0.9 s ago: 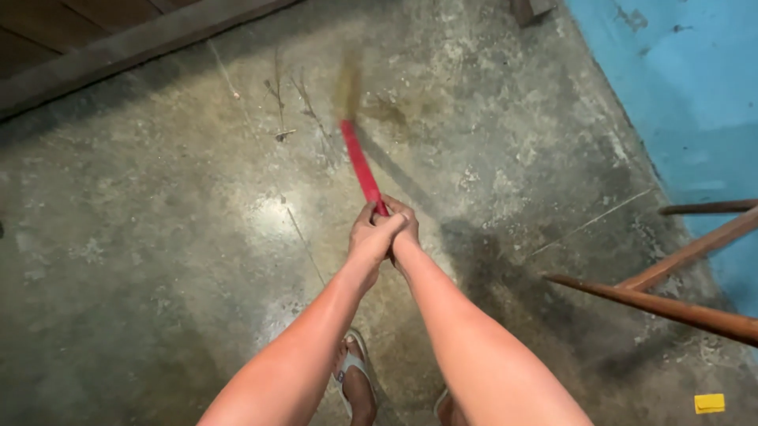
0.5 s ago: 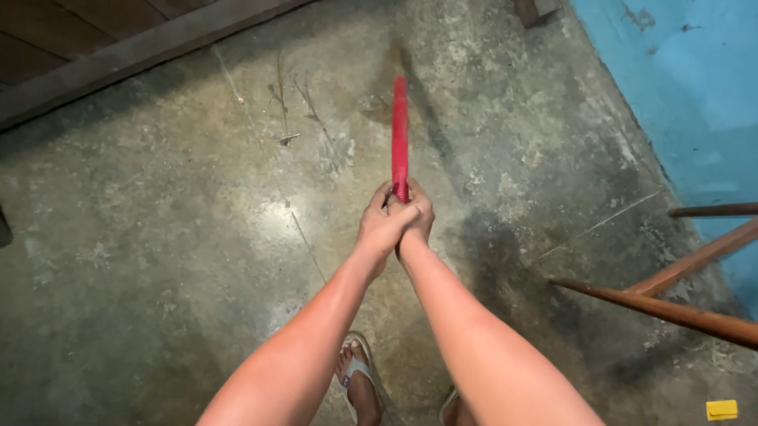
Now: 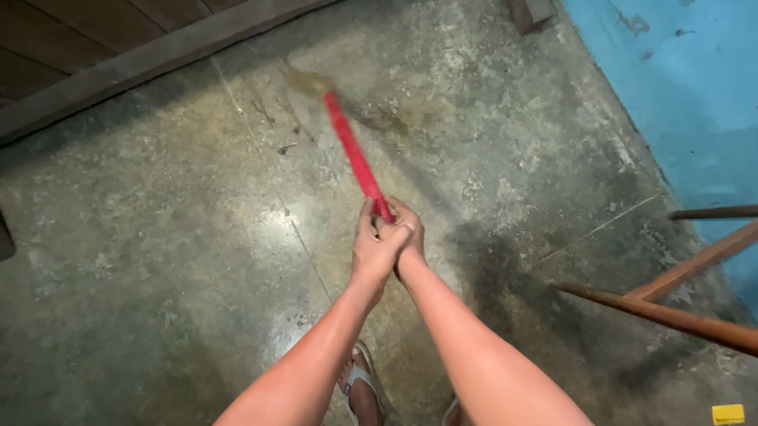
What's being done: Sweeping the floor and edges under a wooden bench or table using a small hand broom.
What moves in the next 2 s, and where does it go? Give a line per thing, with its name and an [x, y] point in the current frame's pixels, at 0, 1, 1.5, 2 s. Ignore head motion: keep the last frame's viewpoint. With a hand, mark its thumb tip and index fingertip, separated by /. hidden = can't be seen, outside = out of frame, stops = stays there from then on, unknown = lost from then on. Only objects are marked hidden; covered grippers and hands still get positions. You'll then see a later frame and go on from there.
small hand broom with red handle: [347, 136] [314, 134] [287, 137] [351, 110]
left hand: [404, 225]/[364, 199] [364, 206]/[332, 181] [344, 218]/[313, 189] [334, 168]/[327, 153]
right hand: [375, 217]/[383, 197] [336, 195]/[343, 181] [323, 204]/[329, 186] [377, 159]/[386, 145]

